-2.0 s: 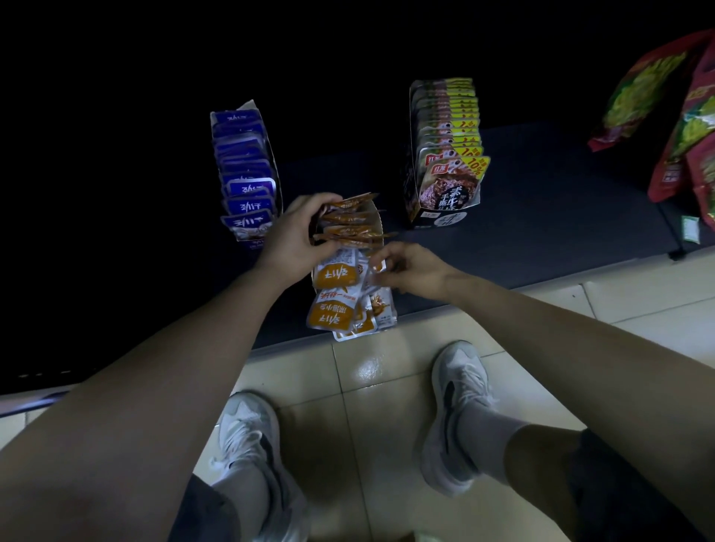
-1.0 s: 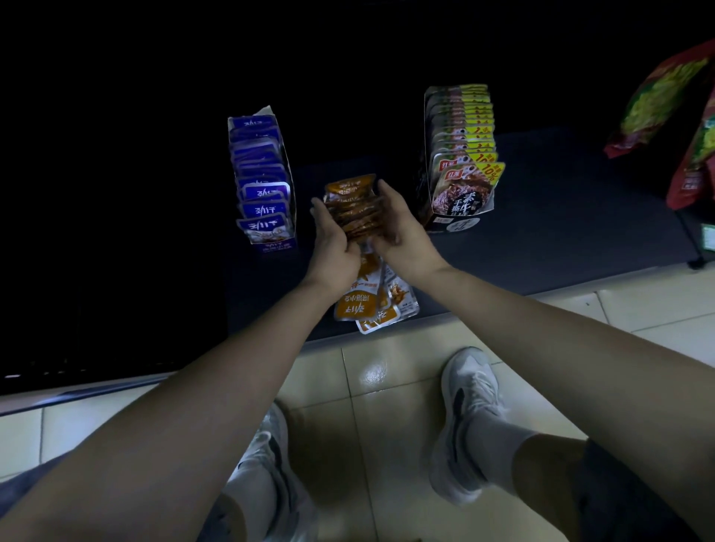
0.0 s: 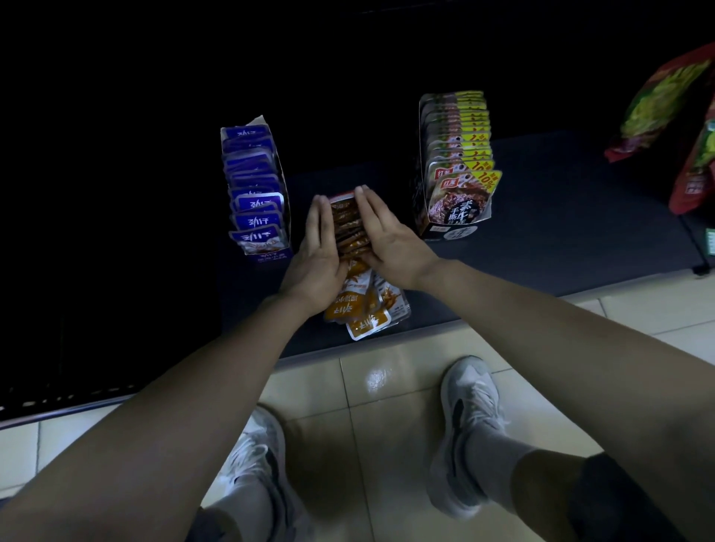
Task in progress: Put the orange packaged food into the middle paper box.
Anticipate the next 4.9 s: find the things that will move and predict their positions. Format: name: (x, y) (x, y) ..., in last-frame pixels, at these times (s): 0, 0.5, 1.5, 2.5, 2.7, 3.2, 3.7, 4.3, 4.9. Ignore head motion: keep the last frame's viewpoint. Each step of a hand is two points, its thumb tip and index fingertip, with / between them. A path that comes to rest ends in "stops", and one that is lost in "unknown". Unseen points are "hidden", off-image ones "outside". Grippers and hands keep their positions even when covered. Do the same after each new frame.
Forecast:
orange and white snack packet: (357, 275) (357, 275) (355, 242) (366, 235) (365, 235) (372, 238) hidden hidden hidden
orange and white snack packet: (349, 300) (349, 300) (349, 300) (353, 285) (365, 281) (359, 289) (382, 237) (374, 248) (370, 254)
left hand: (349, 257)/(322, 193) (342, 262)/(336, 203) (346, 246)/(335, 231) (343, 230)/(336, 227) (344, 228)/(335, 228) (352, 230)/(340, 228) (351, 226)/(339, 229) (373, 233)/(351, 235) (370, 260)/(348, 261)
right hand: (362, 252)/(360, 187) (366, 258)/(374, 190) (377, 232)/(378, 234) (387, 284)/(376, 266) (400, 263)/(393, 259) (382, 289)/(367, 254) (390, 247)/(392, 243) (385, 247)/(391, 246) (383, 250)/(393, 249)

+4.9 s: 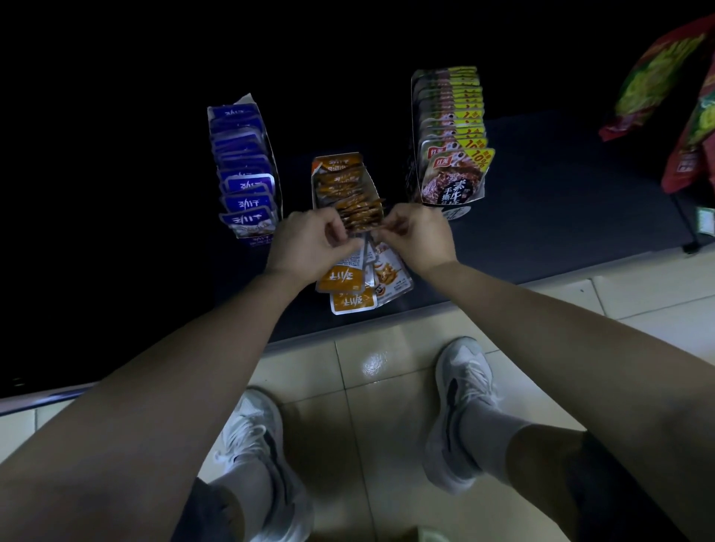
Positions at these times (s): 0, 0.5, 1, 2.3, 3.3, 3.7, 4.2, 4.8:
orange and white snack packet: (389, 273) (392, 264) (417, 249) (369, 244) (363, 227) (363, 227) (373, 241) hidden
small bunch of orange snack packets: (346, 272) (346, 272) (346, 272) (346, 272) (350, 269) (379, 263) (438, 272) (436, 260)
left hand: (363, 241)/(341, 242) (363, 227)/(343, 242) (363, 220)/(347, 240) (356, 233)/(347, 235) (354, 228)/(341, 230) (350, 230)/(340, 230) (368, 260)/(354, 243) (389, 251)/(397, 252)
right hand: (376, 231)/(386, 230) (393, 247)/(396, 244) (418, 247)/(411, 236) (381, 243)/(380, 235) (353, 258)/(382, 269) (390, 244)/(389, 244) (435, 249)/(437, 251) (458, 223)/(429, 245)

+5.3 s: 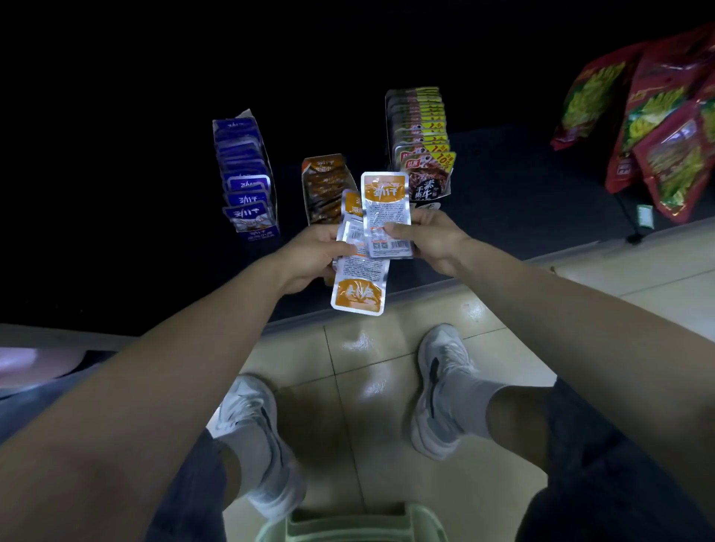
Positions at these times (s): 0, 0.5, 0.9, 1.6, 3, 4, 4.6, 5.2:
small bunch of orange snack packets: (371, 240) (354, 229) (363, 226) (358, 227) (358, 225) (355, 220) (343, 216) (358, 231)
left hand: (358, 251)/(367, 241) (338, 216)/(348, 220) (357, 238)/(359, 227) (350, 230)/(349, 225) (342, 232)/(342, 225) (335, 229)/(338, 217) (342, 219)/(349, 214) (351, 229)/(363, 220)
right hand: (384, 229)/(379, 223) (374, 237)/(371, 228) (377, 227)/(377, 219) (380, 231)/(374, 225) (385, 220)/(383, 212) (378, 226)/(378, 215) (347, 242)/(357, 223) (357, 242)/(355, 232)

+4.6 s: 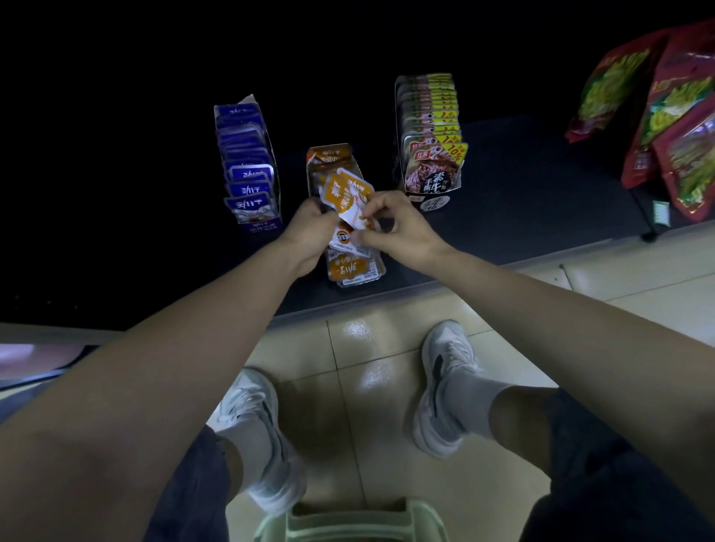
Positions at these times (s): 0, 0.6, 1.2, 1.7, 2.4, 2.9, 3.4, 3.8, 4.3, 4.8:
small bunch of orange snack packets: (350, 209) (364, 225) (410, 175) (395, 181) (372, 168) (391, 182) (395, 182) (371, 200) (353, 208) (341, 207)
left hand: (348, 212)/(355, 207) (358, 223)/(370, 214) (338, 243)/(325, 219) (356, 234)/(345, 221) (331, 224)/(322, 224) (329, 211)/(323, 210) (330, 208)/(322, 207) (331, 204)/(325, 202) (338, 214)/(331, 197) (335, 217)/(318, 198)
right hand: (353, 236)/(364, 217) (363, 237)/(361, 226) (407, 193)/(412, 187) (394, 202)/(391, 190) (372, 192)/(372, 178) (393, 204)/(385, 194) (394, 206)/(382, 195) (371, 222)/(371, 207) (358, 230)/(364, 202) (356, 218)/(364, 206)

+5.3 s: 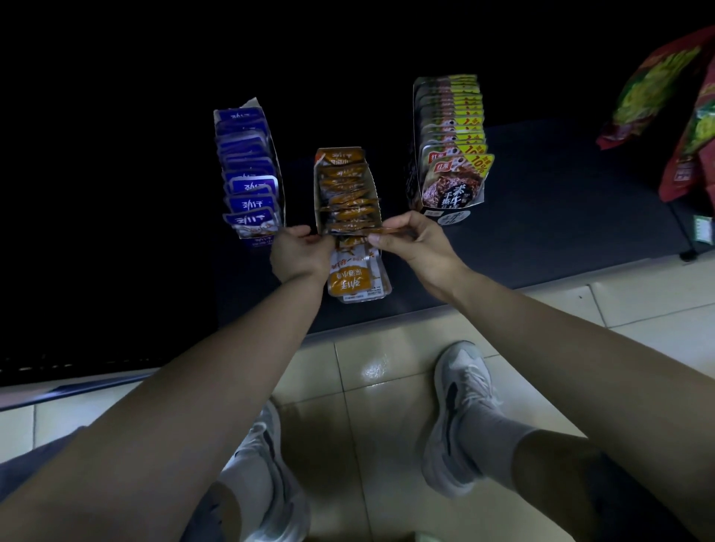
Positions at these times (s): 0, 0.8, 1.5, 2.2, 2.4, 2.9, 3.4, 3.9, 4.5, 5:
small bunch of orange snack packets: (353, 230) (361, 240) (354, 245) (357, 231) (355, 229) (358, 227) (365, 244) (367, 253) (347, 278) hidden
stack of orange and white snack packets: (357, 274) (357, 274) (357, 274) (356, 270) (357, 267) (371, 267) (441, 277) (464, 252) (395, 245) (372, 259)
left hand: (333, 235)/(310, 230) (347, 230)/(339, 221) (356, 261)/(336, 223) (349, 237)/(343, 225) (349, 234)/(343, 223) (349, 235)/(344, 222) (359, 256)/(342, 240) (350, 281)/(342, 251) (369, 213)/(374, 221) (362, 240)/(368, 232)
right hand: (371, 241)/(384, 229) (401, 218)/(380, 223) (364, 244)/(377, 232) (355, 271)/(376, 275) (359, 273)/(371, 276) (374, 264)/(379, 266) (455, 282)/(444, 275) (474, 261)/(471, 255) (411, 251)/(399, 242) (384, 255)/(379, 249)

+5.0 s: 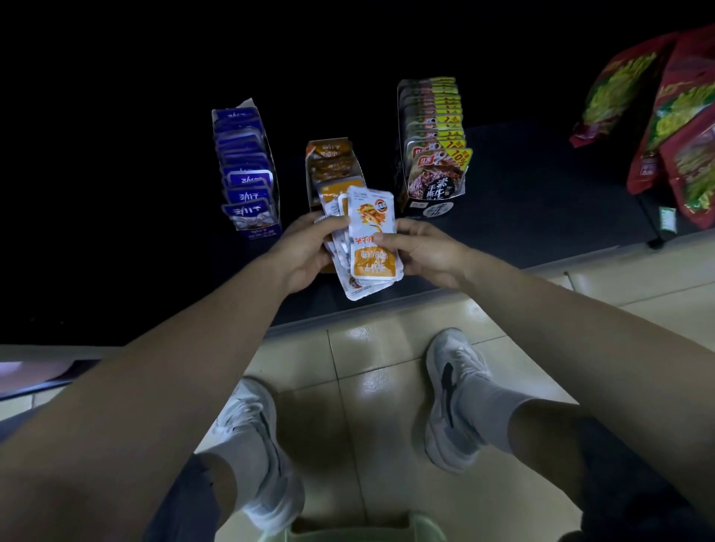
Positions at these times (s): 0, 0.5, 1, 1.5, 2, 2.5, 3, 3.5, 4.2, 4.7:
stack of orange and white snack packets: (361, 238) (348, 234) (352, 237) (355, 236) (352, 237) (351, 248) (344, 261) (344, 244) (341, 235) (346, 241)
left hand: (352, 225)/(358, 218) (338, 235)/(335, 219) (336, 250)/(339, 233) (340, 241)/(341, 229) (334, 243)/(339, 228) (330, 250)/(335, 238) (333, 258)/(339, 246) (319, 248)/(320, 235) (326, 240)/(320, 229) (331, 236)/(334, 231)
right hand: (373, 239)/(368, 235) (376, 240)/(372, 227) (390, 230)/(387, 216) (390, 229)/(391, 216) (393, 222)/(398, 210) (393, 240)/(393, 235) (377, 264)/(371, 247) (394, 237)/(391, 235) (397, 224)/(386, 222) (374, 240)/(363, 241)

